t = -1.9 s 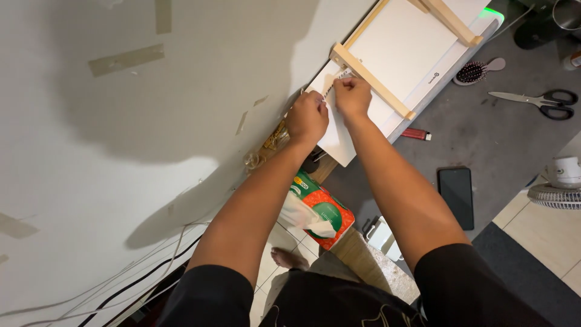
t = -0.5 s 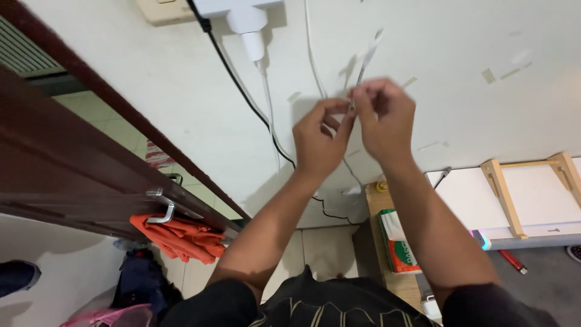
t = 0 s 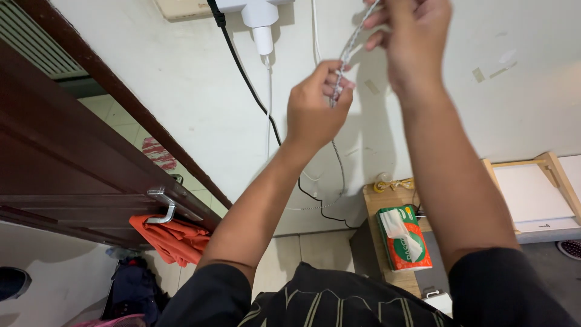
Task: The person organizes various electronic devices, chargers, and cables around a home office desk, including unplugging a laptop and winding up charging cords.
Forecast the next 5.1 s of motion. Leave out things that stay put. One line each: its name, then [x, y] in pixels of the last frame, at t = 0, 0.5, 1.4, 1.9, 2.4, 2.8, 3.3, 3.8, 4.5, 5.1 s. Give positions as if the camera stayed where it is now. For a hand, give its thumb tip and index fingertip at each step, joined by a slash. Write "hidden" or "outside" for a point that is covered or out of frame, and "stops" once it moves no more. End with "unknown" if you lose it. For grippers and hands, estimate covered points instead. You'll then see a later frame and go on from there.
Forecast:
black-and-white striped cable: [348, 50] [360, 46] [322, 32] [390, 62] [358, 72] [337, 123] [399, 45] [400, 62] [328, 50] [328, 50]
left hand: [350, 84]/[345, 67] [332, 87]/[335, 80] [330, 22]/[325, 16] [337, 23]/[325, 32] [348, 102]/[344, 100] [336, 39]/[331, 33] [332, 33]/[330, 28] [340, 59]/[325, 51] [326, 105]/[322, 103] [329, 112]/[327, 105]
right hand: outside outside [395, 51]/[406, 43] [414, 14]/[404, 26] unknown

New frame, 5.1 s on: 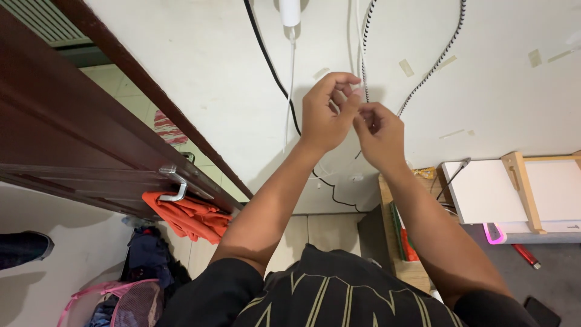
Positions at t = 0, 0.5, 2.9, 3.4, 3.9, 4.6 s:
white charging cable: [358, 38] [358, 38] [477, 42] [562, 15] outside [454, 8]
left hand: [359, 93]/[357, 84] [304, 160]/[302, 160] unknown
right hand: [355, 115]/[355, 112] [378, 154]/[377, 152] [475, 52]/[453, 48] [560, 22]/[564, 23] outside/[461, 4] [447, 6]/[441, 14]

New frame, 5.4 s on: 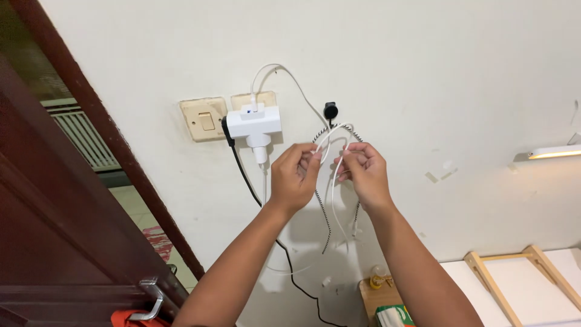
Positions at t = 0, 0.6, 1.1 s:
white charging cable: [334, 130] [347, 163] [359, 183]
left hand: [319, 155]/[317, 149] [327, 172]/[320, 156] [331, 159]/[332, 150]
right hand: [347, 151]/[345, 150] [369, 160]/[368, 157] [367, 169]/[365, 167]

